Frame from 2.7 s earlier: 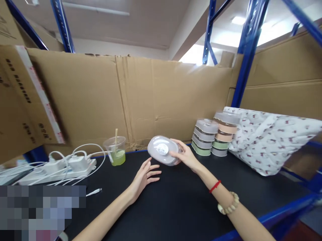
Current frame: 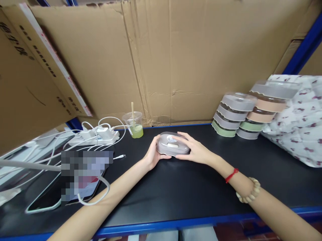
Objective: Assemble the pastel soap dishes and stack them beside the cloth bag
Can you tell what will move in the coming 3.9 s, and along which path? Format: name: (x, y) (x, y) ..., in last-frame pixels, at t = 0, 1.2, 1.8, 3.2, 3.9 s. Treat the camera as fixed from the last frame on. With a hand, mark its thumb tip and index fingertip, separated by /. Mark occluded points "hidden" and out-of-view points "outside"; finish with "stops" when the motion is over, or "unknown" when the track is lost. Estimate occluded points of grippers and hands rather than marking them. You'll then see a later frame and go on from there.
lilac soap dish shell: (173, 147) (173, 148) (225, 93) (168, 132) (168, 144)
clear soap dish lid: (173, 141) (172, 142) (231, 81) (168, 124) (177, 125)
right hand: (176, 157)/(170, 139) (179, 159)/(172, 137) (240, 107)/(230, 92) (173, 135)/(177, 126) (179, 133)/(178, 128)

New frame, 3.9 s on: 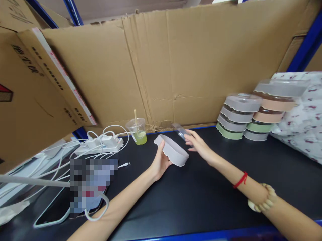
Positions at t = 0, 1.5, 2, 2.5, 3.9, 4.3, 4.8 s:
lilac soap dish shell: (172, 150) (181, 141) (184, 144) (188, 139) stops
clear soap dish lid: (180, 131) (210, 137) stops
cream soap dish tray: hidden (169, 149) (165, 148) (167, 140) (170, 141) stops
lilac soap dish shell: (242, 104) (242, 104) (242, 104) (242, 104) (242, 104) (249, 106) (251, 107)
clear soap dish lid: (244, 98) (244, 98) (244, 98) (244, 98) (244, 98) (251, 101) (252, 101)
left hand: (164, 142)/(173, 141) (160, 143)/(174, 144) (164, 144)/(160, 146) (165, 151)/(164, 141) (173, 157)/(175, 148) stops
right hand: (183, 138)/(182, 133) (182, 140)/(179, 141) (184, 156)/(185, 146) (189, 147)/(186, 141) (251, 113)/(254, 114) (255, 108)/(251, 113) (265, 108)/(261, 110)

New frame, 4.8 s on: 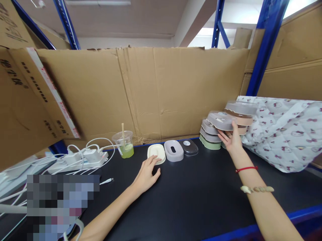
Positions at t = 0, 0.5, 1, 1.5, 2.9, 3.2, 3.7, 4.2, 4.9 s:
lilac soap dish shell: (222, 122) (220, 122) (220, 122) (221, 122) hidden (203, 128) (151, 165) (156, 165) (154, 163)
clear soap dish lid: (223, 117) (221, 117) (221, 117) (222, 118) hidden (205, 124) (152, 156) (158, 158) (180, 138)
cream soap dish tray: hidden hidden hidden hidden hidden (201, 128) (152, 162) stops
left hand: (157, 169)/(161, 161) (156, 169)/(160, 162) (156, 170)/(160, 162) (157, 169)/(161, 166) (157, 168)/(159, 166) (168, 178)/(162, 153) (160, 169)/(161, 161) (154, 166)/(157, 159) (151, 160)/(158, 157)

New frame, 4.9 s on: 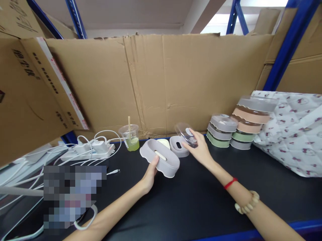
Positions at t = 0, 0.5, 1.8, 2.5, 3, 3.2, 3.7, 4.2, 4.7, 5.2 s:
lilac soap dish shell: (160, 158) (161, 158) (178, 138) (177, 144) (178, 140) stops
clear soap dish lid: (187, 134) (194, 140) (198, 141) stops
cream soap dish tray: (160, 155) (161, 157) (155, 145) (157, 147) (161, 144) stops
lilac soap dish shell: (224, 124) (224, 124) (224, 124) (224, 124) (224, 124) (224, 124) (224, 124) (224, 124) (235, 126) (235, 127)
clear soap dish lid: (225, 120) (225, 120) (225, 120) (225, 120) (225, 120) (225, 120) (225, 120) (225, 120) (232, 120) (232, 122)
left hand: (158, 155)/(164, 152) (159, 156)/(164, 152) (153, 149)/(149, 143) (151, 149)/(151, 143) (154, 154)/(158, 148) (157, 156)/(160, 151) (166, 169)/(170, 166) stops
right hand: (182, 143)/(187, 131) (191, 145)/(192, 139) (178, 145)/(177, 142) (179, 150)/(178, 149) (182, 148)/(180, 147) (187, 147)/(183, 141) (180, 160)/(179, 159) (181, 162)/(178, 160) (224, 133)/(236, 127) (235, 127)/(229, 131)

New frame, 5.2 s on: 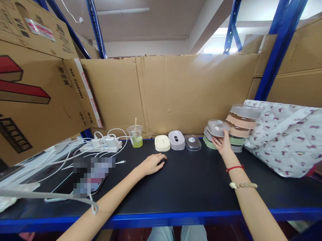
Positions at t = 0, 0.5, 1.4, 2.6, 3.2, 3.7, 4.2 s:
lilac soap dish shell: (218, 129) (217, 126) (171, 162) (175, 163) (168, 155) (163, 152) (178, 134)
clear soap dish lid: (218, 125) (220, 123) (171, 157) (192, 141) stops
cream soap dish tray: hidden hidden (170, 161) (174, 161) hidden hidden (153, 149)
left hand: (163, 163)/(165, 161) (164, 159)/(164, 153) (167, 171)/(166, 147) (169, 172)/(166, 149) (164, 156)/(159, 144) (161, 147)/(157, 143) (143, 139)/(157, 142)
right hand: (223, 130)/(219, 134) (228, 130)/(212, 132) (179, 168)/(169, 149) (191, 141)/(195, 136) (170, 162)/(167, 153) (168, 153)/(164, 151) (178, 139)/(179, 138)

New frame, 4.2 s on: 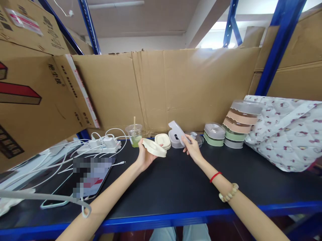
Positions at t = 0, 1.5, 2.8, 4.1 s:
cream soap dish tray: (154, 148) (156, 144) (162, 138) (162, 138)
lilac soap dish shell: (215, 132) (215, 132) (218, 130) (187, 129)
clear soap dish lid: (215, 128) (215, 128) (220, 126) (190, 123)
left hand: (142, 138)/(157, 141) (161, 153)/(149, 137) (160, 152)/(161, 143) (167, 157)/(156, 138)
right hand: (179, 137)/(180, 136) (180, 145)/(178, 138) (206, 132)/(213, 131) (193, 133)/(188, 136)

